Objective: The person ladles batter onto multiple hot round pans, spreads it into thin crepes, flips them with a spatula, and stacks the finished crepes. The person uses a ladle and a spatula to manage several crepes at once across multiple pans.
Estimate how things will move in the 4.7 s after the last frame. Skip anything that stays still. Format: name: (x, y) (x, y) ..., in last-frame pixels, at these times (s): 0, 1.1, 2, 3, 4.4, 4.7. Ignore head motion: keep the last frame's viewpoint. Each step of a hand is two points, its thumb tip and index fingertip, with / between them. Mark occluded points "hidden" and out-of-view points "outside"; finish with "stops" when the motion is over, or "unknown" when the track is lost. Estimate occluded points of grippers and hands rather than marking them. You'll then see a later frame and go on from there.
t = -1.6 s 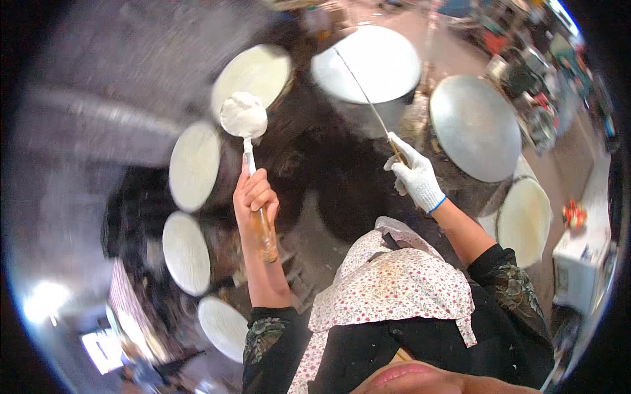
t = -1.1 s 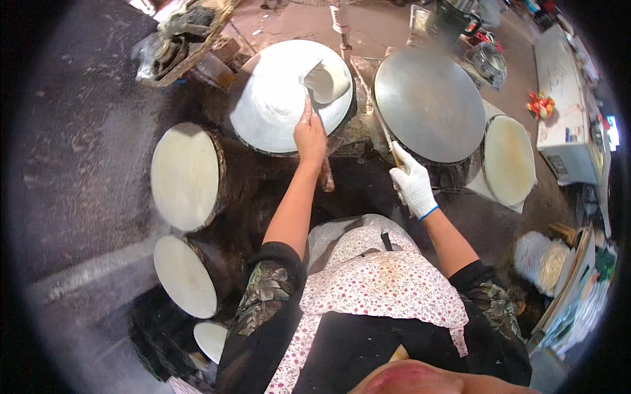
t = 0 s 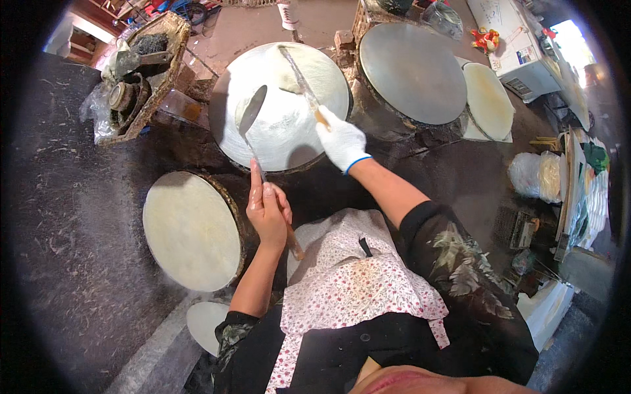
metal ladle with wooden handle: (258, 167) (221, 185) (256, 213) (281, 221) (250, 201) (254, 199)
long narrow spatula with wooden handle: (308, 91) (302, 81) (252, 99) (272, 69) (283, 125) (317, 93)
left hand: (268, 187)/(253, 162) (240, 224)/(223, 202) (282, 239)/(256, 220) (307, 234)/(281, 227) (270, 210)/(249, 200) (283, 220)/(256, 201)
right hand: (327, 130)/(328, 113) (298, 114)/(304, 101) (293, 114)/(287, 104) (302, 87)/(295, 85) (321, 114)/(307, 111) (364, 107)/(350, 92)

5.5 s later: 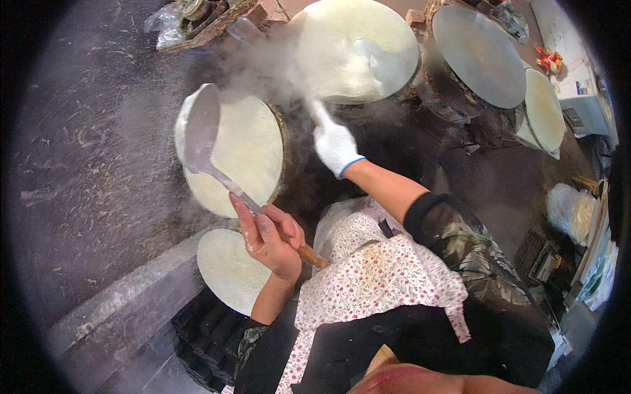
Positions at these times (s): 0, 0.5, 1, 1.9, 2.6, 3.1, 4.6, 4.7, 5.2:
metal ladle with wooden handle: (235, 189) (261, 168) (277, 154) (311, 134) (297, 166) (308, 98) (432, 60) (468, 57) (502, 88)
long narrow spatula with wooden handle: (304, 91) (320, 105) (378, 94) (399, 76) (401, 65) (395, 71) (379, 106) (429, 98) (522, 145)
left hand: (262, 216)/(230, 191) (277, 201)/(251, 170) (295, 189)/(267, 154) (327, 165)/(301, 132) (310, 192)/(291, 166) (307, 96)/(299, 82) (418, 52)/(418, 63) (458, 49)/(460, 56) (507, 94)/(500, 80)
right hand: (328, 128)/(322, 102) (342, 130)/(335, 107) (391, 122)/(386, 96) (398, 117)/(402, 101) (409, 96)/(409, 83) (408, 94)/(403, 78) (406, 132)/(388, 112) (447, 134)/(438, 105) (521, 157)/(522, 138)

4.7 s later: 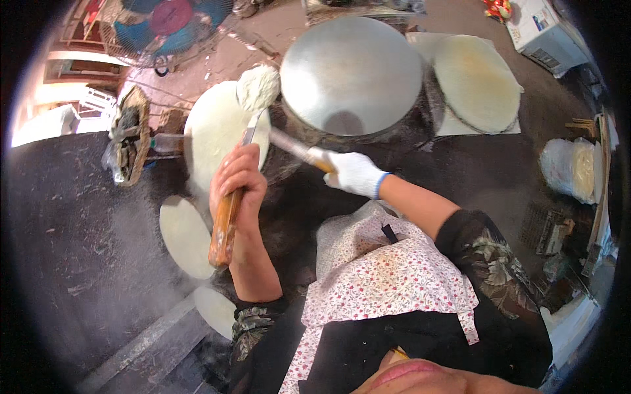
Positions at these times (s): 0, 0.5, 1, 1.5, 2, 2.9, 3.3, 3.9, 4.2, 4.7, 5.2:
metal ladle with wooden handle: (246, 143) (388, 88) (320, 66) (281, 154) (272, 167) (308, 177) (328, 182) (334, 181) (332, 187) (329, 193) (285, 131)
long narrow spatula with wooden handle: (299, 150) (447, 135) (401, 88) (390, 71) (391, 66) (346, 63) (357, 62) (331, 72) (335, 59) (331, 89) (350, 105)
left hand: (232, 145)/(226, 160) (393, 93)/(385, 78) (321, 54)/(317, 51) (289, 166)/(278, 146) (283, 191)/(271, 168) (326, 199)/(307, 179) (347, 200)/(324, 182) (354, 199)/(332, 185) (353, 204)/(330, 190) (350, 208)/(328, 197) (300, 137)/(280, 126)
right hand: (327, 175)/(314, 149) (446, 152)/(446, 127) (397, 131)/(406, 113) (395, 105)/(401, 90) (388, 97)/(393, 85) (375, 86)/(366, 74) (384, 80)/(376, 71) (378, 88)/(363, 79) (376, 80)/(365, 71) (375, 94)/(364, 88) (388, 103)/(373, 96)

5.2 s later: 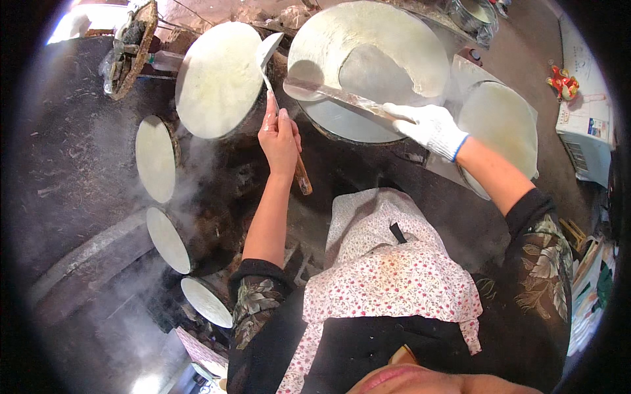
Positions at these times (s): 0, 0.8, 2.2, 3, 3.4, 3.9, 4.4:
metal ladle with wooden handle: (273, 100) (219, 163) (246, 214) (264, 230) (275, 223) (291, 205) (274, 209)
long narrow spatula with wooden handle: (353, 100) (377, 102) (377, 130) (387, 130) (365, 145) (422, 129) (440, 91)
left hand: (284, 112)/(270, 93) (241, 194)/(212, 158) (250, 235)/(256, 220) (279, 251)/(282, 232) (288, 244)/(293, 225) (300, 234)/(306, 217) (283, 234)/(289, 220)
right hand: (393, 117)/(383, 102) (389, 161)/(398, 135) (368, 173)/(378, 151) (397, 163)/(397, 141) (383, 182)/(381, 162) (414, 166)/(426, 148) (419, 125)/(426, 111)

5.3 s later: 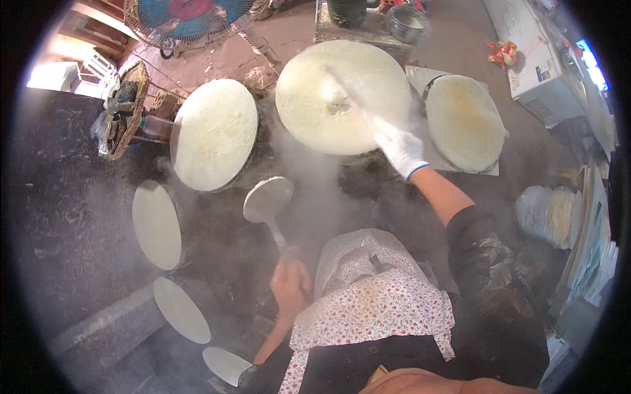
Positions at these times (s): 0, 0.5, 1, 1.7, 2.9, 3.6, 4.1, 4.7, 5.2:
metal ladle with wooden handle: (278, 236) (267, 228) (275, 144) (299, 172) (309, 336) outside outside (382, 393) (410, 382)
long narrow spatula with wooden handle: (357, 104) (347, 105) (348, 135) (350, 137) hidden (316, 378) (259, 357) (255, 352) (324, 384)
left hand: (294, 264)/(293, 249) (280, 251)/(277, 231) (273, 156)/(279, 139) (293, 169)/(297, 172) (314, 343)/(307, 331) outside outside (389, 393)/outside (417, 382)/(406, 382)
right hand: (377, 138)/(376, 125) (376, 139)/(372, 123) (380, 163)/(377, 146) (375, 157)/(368, 145) (384, 143)/(376, 126) (320, 367)/(316, 366) (259, 352)/(260, 349) (267, 343)/(257, 342) (330, 367)/(329, 365)

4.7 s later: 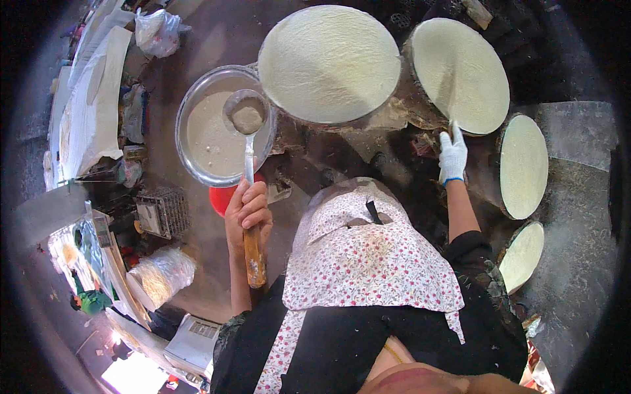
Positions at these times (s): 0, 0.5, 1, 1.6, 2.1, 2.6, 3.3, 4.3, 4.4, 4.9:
metal ladle with wooden handle: (249, 172) (221, 196) (220, 210) (225, 238) (204, 223) (206, 198) (218, 199) (219, 180) (231, 157) (308, 132)
long narrow spatula with wooden handle: (453, 103) (334, 81) (259, 60) (239, 98) (246, 42) (522, 64) (487, 71) (372, 102) (393, 153) (441, 272)
thin round pale crepe: (329, 64) (329, 64) (329, 64) (328, 89) (332, 85) (423, 63) (411, 115) (427, 141) (459, 153) (382, 294)
thin round pale crepe: (460, 76) (460, 76) (460, 76) (460, 76) (460, 76) (460, 76) hidden (414, 151) (449, 161) (396, 292)
left hand: (239, 181)/(255, 160) (215, 208)/(226, 189) (215, 227)/(225, 206) (223, 256)/(228, 233) (200, 236)/(203, 241) (199, 212)/(206, 205) (206, 218)/(223, 200) (206, 200)/(222, 176) (212, 174)/(233, 155) (303, 138)/(323, 138)
right hand: (441, 132)/(452, 121) (347, 132)/(347, 127) (303, 52)/(295, 51) (271, 57)/(264, 56) (306, 11)/(311, 4) (511, 63)/(510, 66) (482, 104)/(493, 97) (444, 128)/(446, 124) (457, 189)/(459, 173) (419, 312)/(423, 318)

